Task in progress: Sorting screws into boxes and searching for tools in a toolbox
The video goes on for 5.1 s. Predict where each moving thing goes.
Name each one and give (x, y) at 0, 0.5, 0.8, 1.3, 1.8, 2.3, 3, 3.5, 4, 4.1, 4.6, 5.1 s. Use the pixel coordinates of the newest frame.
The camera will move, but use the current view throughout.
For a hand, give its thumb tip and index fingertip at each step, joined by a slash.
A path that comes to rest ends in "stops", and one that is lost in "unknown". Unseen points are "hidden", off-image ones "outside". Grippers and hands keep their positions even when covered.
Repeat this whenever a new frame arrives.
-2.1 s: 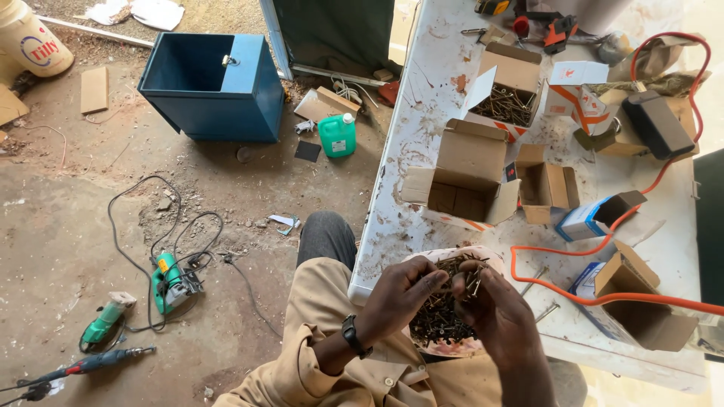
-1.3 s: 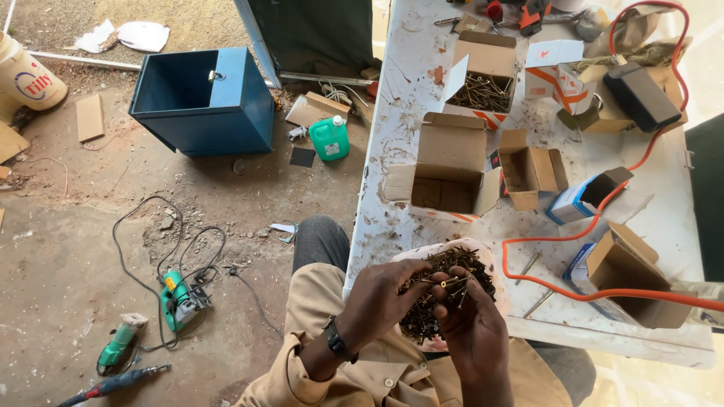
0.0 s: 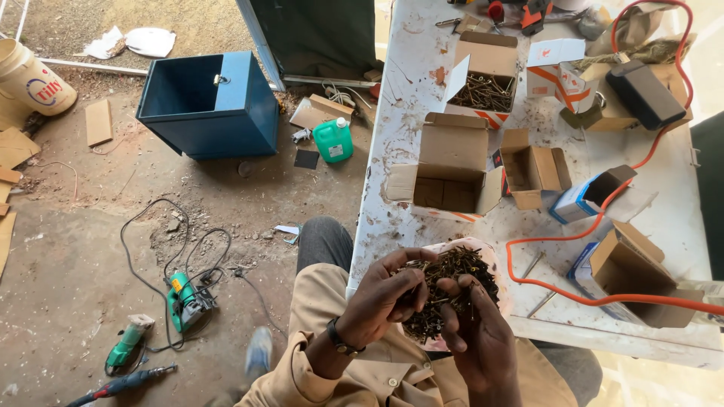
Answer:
bunch of long brass screws: (462, 301) (472, 298) (477, 298) (463, 293) (467, 290) (458, 287) (467, 293) (487, 300) (487, 297) (493, 297) (478, 288) (479, 287)
handful of brass screws: (409, 296) (403, 279) hidden hidden hidden hidden hidden hidden (404, 285) (407, 282) (410, 289) (414, 286)
left hand: (423, 271)/(437, 261) (379, 236)/(426, 249) (399, 242)/(404, 265) (461, 309)/(455, 289) (461, 313)/(457, 295) (453, 301)/(449, 297) (437, 281)/(437, 272) (429, 288)/(422, 295) (383, 242)/(429, 246) (376, 241)/(426, 239) (415, 271)/(430, 240) (421, 273)/(434, 248)
right hand: (478, 289)/(463, 284) (486, 293)/(467, 272) (520, 293)/(470, 262) (504, 293)/(460, 261) (509, 295)/(458, 263) (494, 294)/(448, 261) (464, 298)/(461, 266) (509, 298)/(485, 268) (479, 304)/(475, 272) (497, 299)/(486, 273) (480, 284)/(466, 269) (471, 287)/(462, 268)

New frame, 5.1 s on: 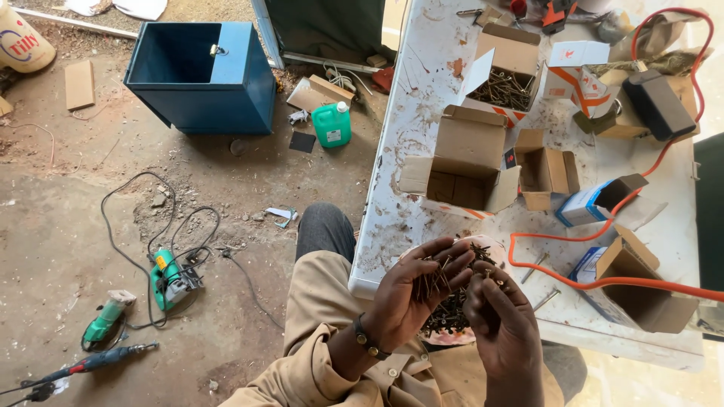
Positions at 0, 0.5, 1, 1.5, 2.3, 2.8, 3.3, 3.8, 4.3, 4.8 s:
bunch of long brass screws: (494, 285) (502, 297) (487, 280) (485, 284) (483, 286) (508, 283) (509, 290) (516, 327) (502, 300) (507, 314)
handful of brass screws: (430, 280) (440, 286) (442, 289) (441, 291) (440, 291) (448, 300) (443, 289) (445, 298) (448, 308) (444, 308)
left hand: (439, 268)/(452, 243) (449, 262)/(456, 249) (452, 260)/(467, 250) (445, 261)/(470, 251) (454, 269)/(471, 247) (462, 268)/(470, 272) (476, 287)/(483, 288) (485, 301)/(493, 294) (487, 309)/(490, 301) (482, 317)/(484, 317)
right hand: (487, 285)/(477, 265) (478, 278)/(464, 279) (463, 258)/(469, 263) (463, 272)/(462, 272) (460, 279)/(461, 280) (483, 272)/(480, 274) (483, 274)/(483, 274) (484, 303)/(486, 292) (488, 303)/(486, 294) (493, 302)/(492, 297)

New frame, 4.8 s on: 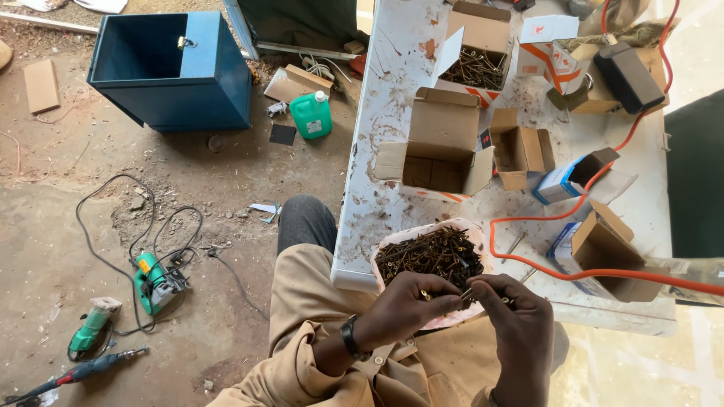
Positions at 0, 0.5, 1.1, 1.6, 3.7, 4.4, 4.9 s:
bunch of long brass screws: (489, 297) (485, 296) (490, 301) (457, 318) hidden hidden hidden
handful of brass screws: (425, 295) (426, 307) (423, 319) (427, 302) hidden hidden hidden
left hand: (463, 302)/(465, 301) (453, 281)/(462, 302) (450, 296)/(478, 302) (437, 264)/(463, 281) (385, 242)/(403, 262) (340, 213)/(353, 239) (361, 230)/(363, 254)
right hand: (474, 286)/(473, 281) (481, 284)/(479, 280) (507, 289)/(500, 288) (466, 308)/(465, 306) unknown

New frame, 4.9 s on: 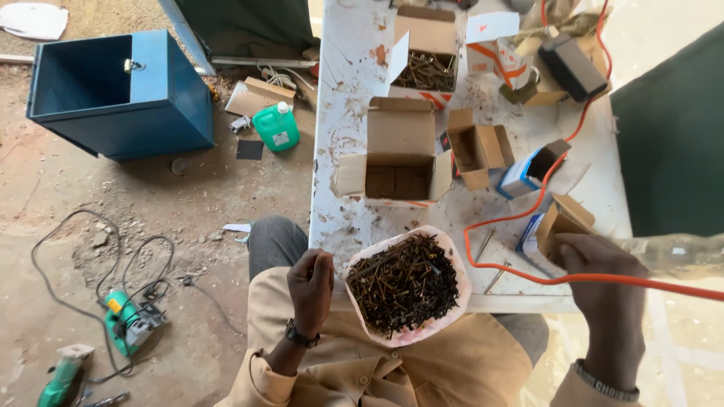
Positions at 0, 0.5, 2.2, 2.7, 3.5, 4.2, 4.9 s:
left hand: (324, 250)/(329, 274) (330, 252)/(334, 269) (350, 238)/(347, 254) (351, 240)/(345, 258) (347, 243)/(344, 262) (613, 300)/(580, 306) (568, 296)/(565, 288)
right hand: (571, 249)/(568, 248) (551, 239)/(548, 238) unknown

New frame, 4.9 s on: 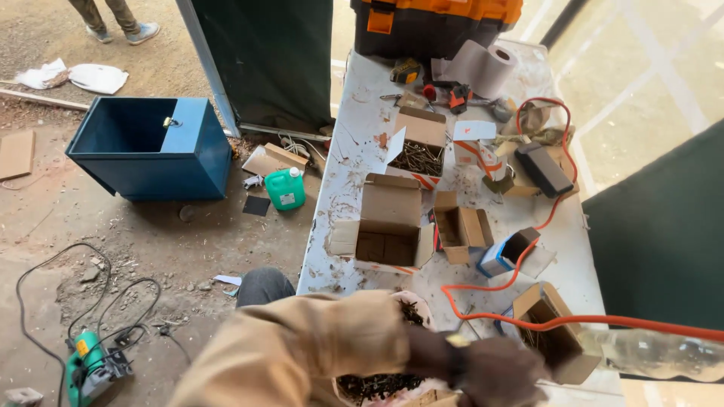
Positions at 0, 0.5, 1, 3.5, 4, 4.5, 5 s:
orange and black toolbox: (432, 25) (432, 25) (432, 25) (432, 25) (432, 25) (432, 25) (421, 5)
left hand: (543, 396)/(543, 387) (313, 323)/(318, 302) (319, 334)/(323, 312) outside (293, 119)/(300, 115) (317, 6)/outside outside

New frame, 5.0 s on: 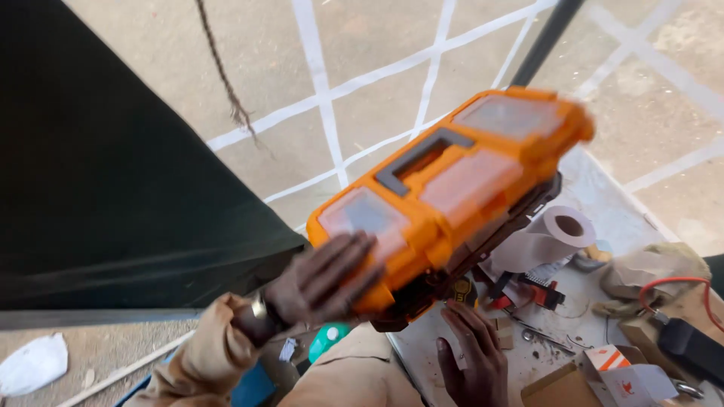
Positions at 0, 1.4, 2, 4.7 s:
orange and black toolbox: (447, 209) (452, 203) (447, 210) (419, 210)
orange speed square: hidden (476, 194) (479, 195) (460, 358)
left hand: (371, 323)/(379, 261) (335, 192)/(333, 153) (327, 176)/(319, 133) (303, 140)/(277, 117)
right hand: (443, 338)/(443, 312) (434, 246)/(421, 225) (433, 251)/(445, 192) (464, 368)/(492, 343)

